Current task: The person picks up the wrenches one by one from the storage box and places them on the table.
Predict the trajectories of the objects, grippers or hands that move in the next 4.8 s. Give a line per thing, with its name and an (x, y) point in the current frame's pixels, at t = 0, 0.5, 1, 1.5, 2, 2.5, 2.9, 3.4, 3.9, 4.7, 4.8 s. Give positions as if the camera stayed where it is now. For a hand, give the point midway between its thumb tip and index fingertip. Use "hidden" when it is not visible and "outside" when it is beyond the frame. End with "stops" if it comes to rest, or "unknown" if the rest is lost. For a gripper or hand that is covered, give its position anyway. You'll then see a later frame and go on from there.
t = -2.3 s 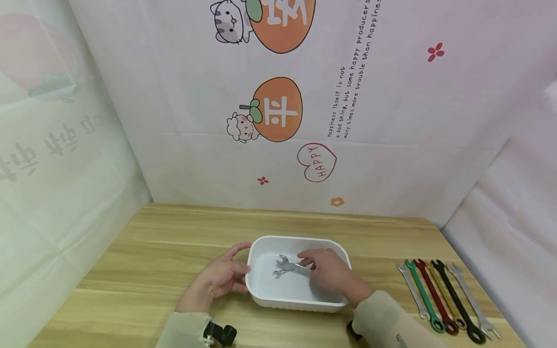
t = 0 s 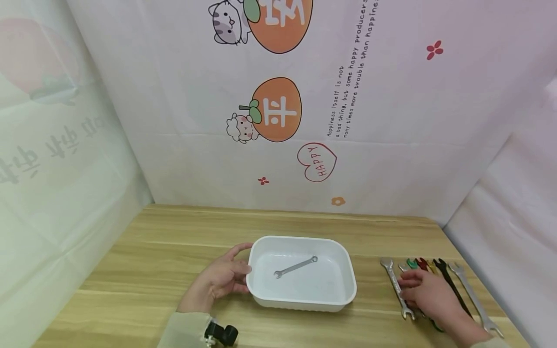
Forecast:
small silver combination wrench: (296, 267) (296, 267) (296, 267) (296, 267) (296, 267) (297, 269) (298, 277) (297, 279) (298, 283) (299, 270) (306, 261)
right hand: (405, 283) (395, 276) (403, 277) (397, 242) (311, 243) (303, 257) (305, 264) (308, 275) (307, 279) (310, 262) (314, 253)

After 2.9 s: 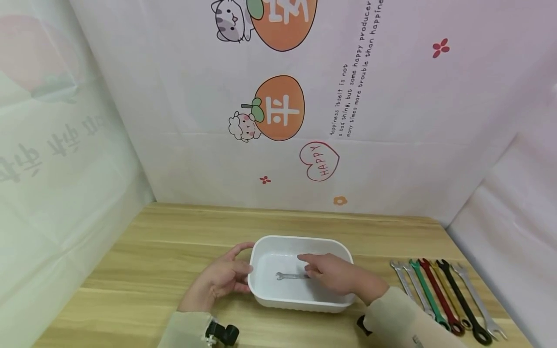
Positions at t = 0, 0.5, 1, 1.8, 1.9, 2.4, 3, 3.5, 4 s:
small silver combination wrench: (299, 276) (299, 279) (299, 283) (301, 270) (308, 260) (360, 234) (393, 281) (395, 288) hidden
right hand: (307, 264) (309, 275) (309, 279) (312, 262) (316, 253) (368, 231) (402, 273) (404, 276) unknown

